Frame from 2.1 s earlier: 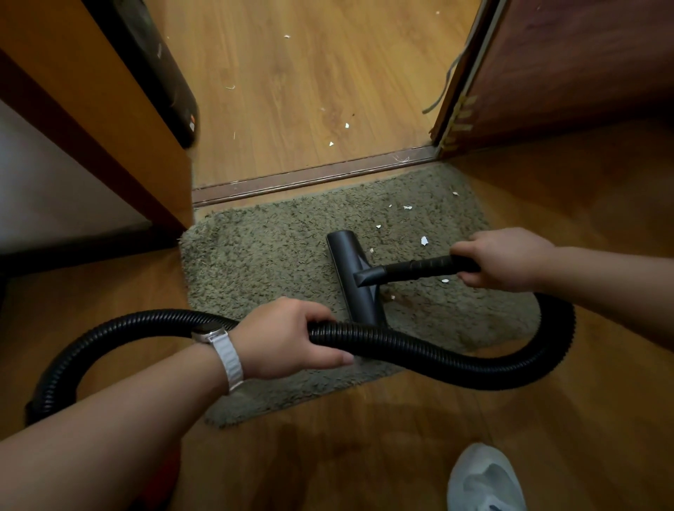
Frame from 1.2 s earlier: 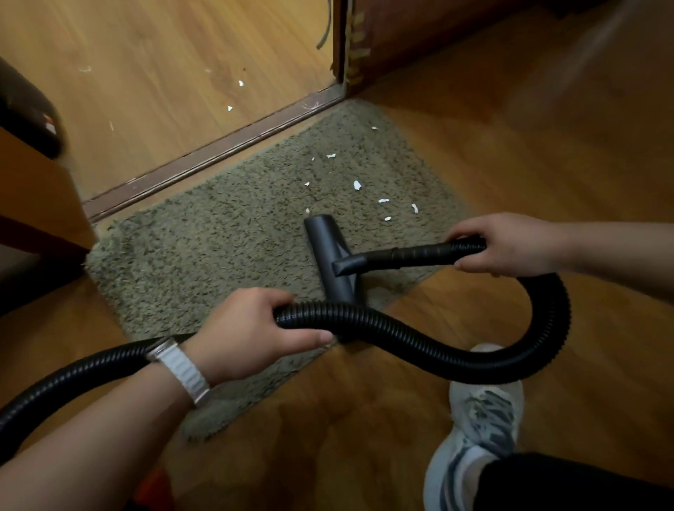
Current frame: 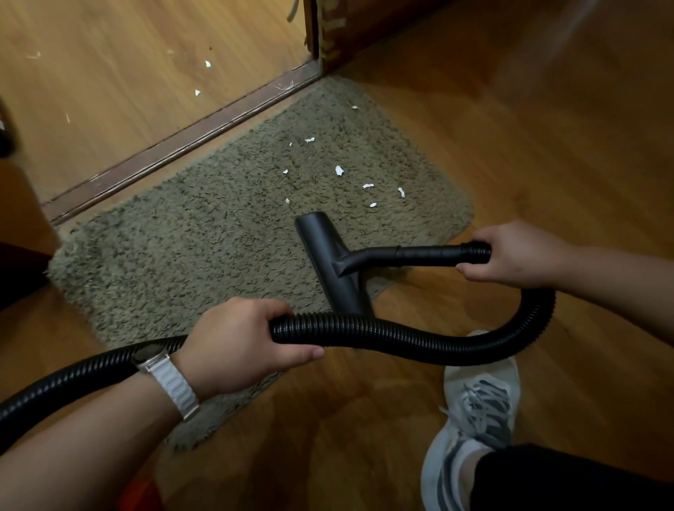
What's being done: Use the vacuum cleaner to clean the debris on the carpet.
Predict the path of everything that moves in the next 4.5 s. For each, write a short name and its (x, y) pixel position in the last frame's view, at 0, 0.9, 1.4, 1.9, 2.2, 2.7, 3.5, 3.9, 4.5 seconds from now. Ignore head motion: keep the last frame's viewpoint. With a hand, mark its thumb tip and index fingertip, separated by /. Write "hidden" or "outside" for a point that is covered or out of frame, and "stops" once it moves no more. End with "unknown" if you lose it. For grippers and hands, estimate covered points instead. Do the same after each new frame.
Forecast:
black vacuum hose with floor nozzle: (384, 336) (385, 329) (389, 316) (416, 295) (414, 317) (404, 329) (382, 317) (380, 305) (374, 311)
left hand: (324, 352)/(282, 339) (325, 343)/(285, 330) (334, 327)/(292, 316) (361, 306)/(316, 303) (362, 327)/(318, 312) (344, 348)/(306, 325) (324, 335)/(279, 322) (316, 329)/(272, 326) (312, 324)/(269, 319)
right hand: (456, 268)/(470, 264) (454, 256)/(464, 246) (459, 247)/(474, 242) (513, 219)/(538, 227) (491, 234)/(513, 239) (486, 233)/(511, 241) (452, 219)/(479, 226) (471, 201)/(502, 214) (428, 218)/(447, 216)

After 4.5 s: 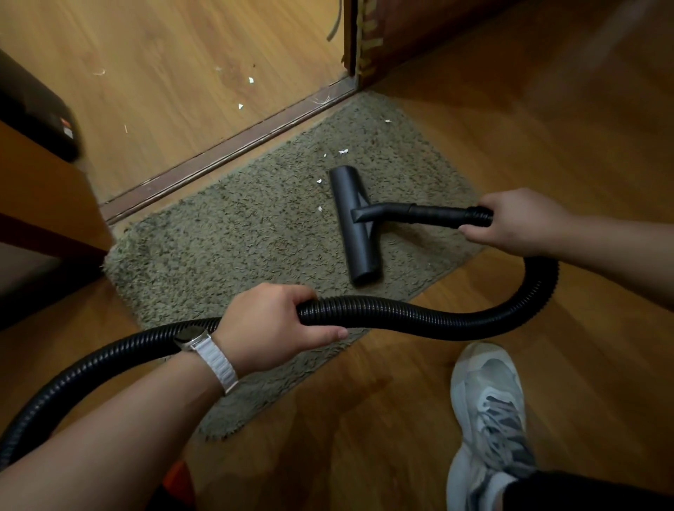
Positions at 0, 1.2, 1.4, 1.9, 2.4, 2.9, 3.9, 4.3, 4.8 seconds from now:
black vacuum hose with floor nozzle: (405, 317) (375, 319) (380, 317) (391, 309) (377, 311) (377, 307) (371, 308) (376, 303) (375, 294)
left hand: (347, 326)/(306, 319) (328, 332)/(282, 324) (326, 334)/(286, 323) (330, 323)/(289, 317) (327, 325)/(282, 318) (326, 323)/(278, 319) (325, 324)/(281, 322) (327, 322)/(284, 316) (323, 315)/(283, 313)
right hand: (460, 229)/(480, 228) (402, 235)/(420, 229) (415, 230)/(434, 224) (449, 217)/(473, 215) (405, 224)/(424, 219) (412, 217)/(428, 211) (382, 221)/(400, 213) (397, 214)/(416, 207) (422, 196)/(440, 195)

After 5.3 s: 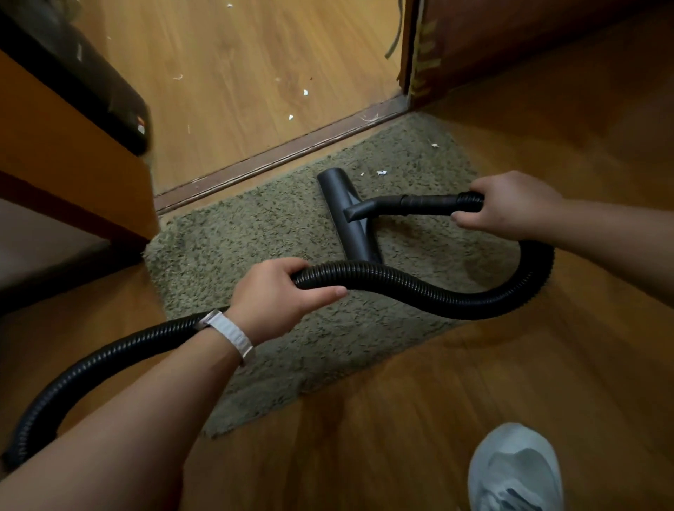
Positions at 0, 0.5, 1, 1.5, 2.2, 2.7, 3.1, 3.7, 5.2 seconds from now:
black vacuum hose with floor nozzle: (398, 284) (412, 251) (415, 247) (416, 251) (431, 269) (441, 264) (430, 251) (413, 262) (417, 274)
left hand: (347, 291)/(320, 289) (369, 247)/(341, 253) (375, 241)/(348, 248) (375, 247)/(348, 254) (391, 267)/(360, 269) (397, 261)/(365, 264) (388, 247)/(358, 254) (381, 259)/(352, 262) (386, 273)/(356, 273)
right hand: (451, 215)/(472, 213) (451, 196)/(466, 192) (449, 187)/(462, 181) (460, 179)/(473, 172) (468, 202)/(481, 196) (502, 193)/(517, 187) (498, 175)/(516, 173) (429, 209)/(433, 198) (437, 212)/(435, 201)

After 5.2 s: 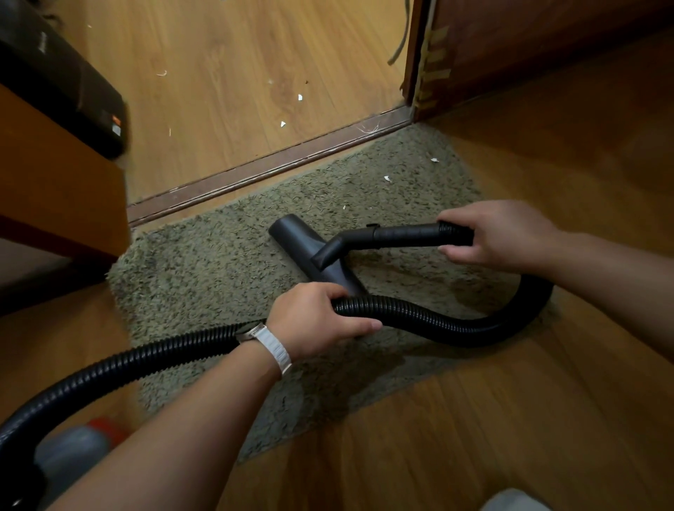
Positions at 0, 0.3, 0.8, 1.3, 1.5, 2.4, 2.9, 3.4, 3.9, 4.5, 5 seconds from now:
black vacuum hose with floor nozzle: (416, 319) (422, 303) (415, 294) (413, 307) (421, 310) (424, 310) (430, 289) (415, 288) (430, 280) (421, 289) (454, 274)
left hand: (381, 319)/(347, 313) (379, 306)/(347, 304) (372, 299)/(344, 298) (373, 308)/(344, 306) (375, 312)/(346, 310) (379, 309)/(350, 305) (379, 289)/(351, 290) (374, 286)/(346, 286) (379, 285)/(347, 288) (377, 287)/(348, 285) (402, 271)/(370, 272)
right hand: (441, 248)/(440, 234) (478, 209)/(482, 196) (451, 209)/(456, 198) (440, 241)/(442, 227) (465, 236)/(466, 222) (478, 237)/(476, 222) (513, 201)/(519, 194) (457, 219)/(461, 204) (518, 196)/(521, 180) (476, 223)/(472, 207) (561, 197)/(567, 187)

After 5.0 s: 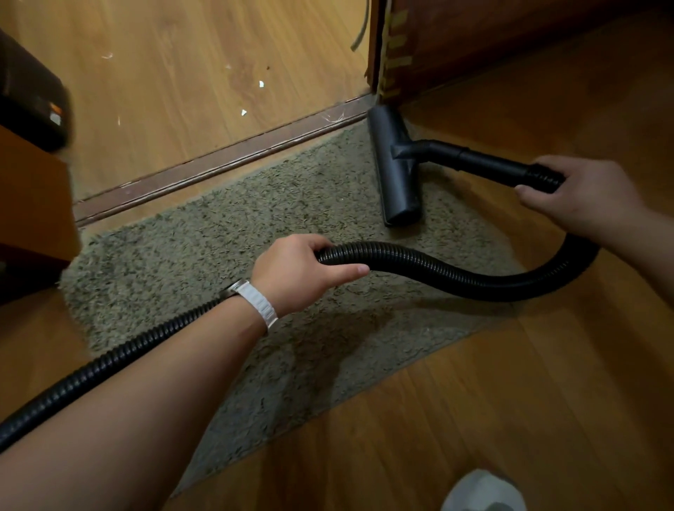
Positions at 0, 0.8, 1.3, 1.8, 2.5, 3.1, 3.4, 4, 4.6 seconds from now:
black vacuum hose with floor nozzle: (419, 266) (406, 283) (416, 283) (426, 277) (406, 298) (423, 284) (412, 284) (395, 300) (414, 295)
left hand: (366, 265)/(336, 266) (369, 278)/(336, 279) (372, 284)/(339, 281) (373, 282)/(342, 282) (366, 293)/(332, 293) (372, 285)/(342, 284) (368, 285)/(338, 285) (360, 295)/(328, 295) (367, 295)/(337, 287)
right hand: (519, 185)/(526, 176) (443, 214)/(444, 202) (488, 205)/(486, 186) (537, 195)/(544, 187) (451, 232)/(446, 215) (534, 195)/(542, 187) (485, 201)/(488, 193) (412, 238)/(410, 224) (493, 209)/(495, 196)

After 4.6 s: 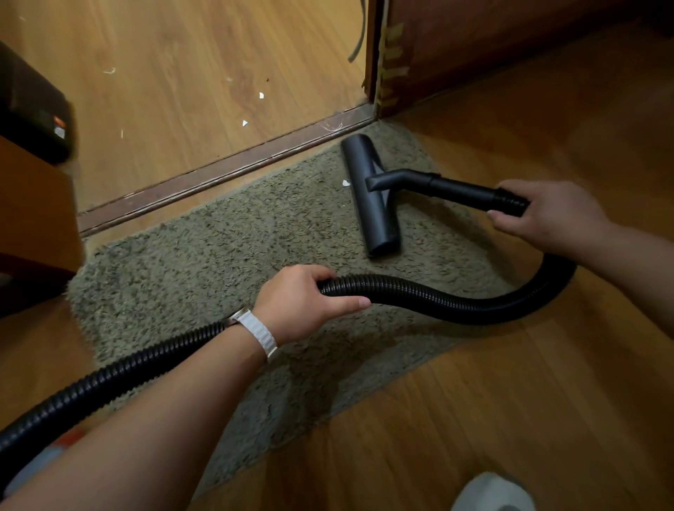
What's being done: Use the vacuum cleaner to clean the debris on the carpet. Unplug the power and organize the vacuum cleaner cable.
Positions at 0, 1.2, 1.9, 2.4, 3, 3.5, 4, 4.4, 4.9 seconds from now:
black vacuum hose with floor nozzle: (416, 297) (395, 296) (376, 310) (396, 314) (366, 339) (364, 346) (273, 331) stops
left hand: (370, 298)/(340, 291) (340, 305)/(315, 306) (331, 315)/(302, 321) (338, 322)/(312, 321) (309, 335)/(281, 326) (303, 338)/(273, 328) (132, 380)/(122, 346) outside outside
right hand: (491, 212)/(492, 200) (461, 191)/(466, 181) (377, 235)/(370, 214) (479, 214)/(480, 203) (409, 240)/(405, 224) (407, 236)/(408, 215) (249, 274)/(234, 245) (22, 470)/(3, 430) outside

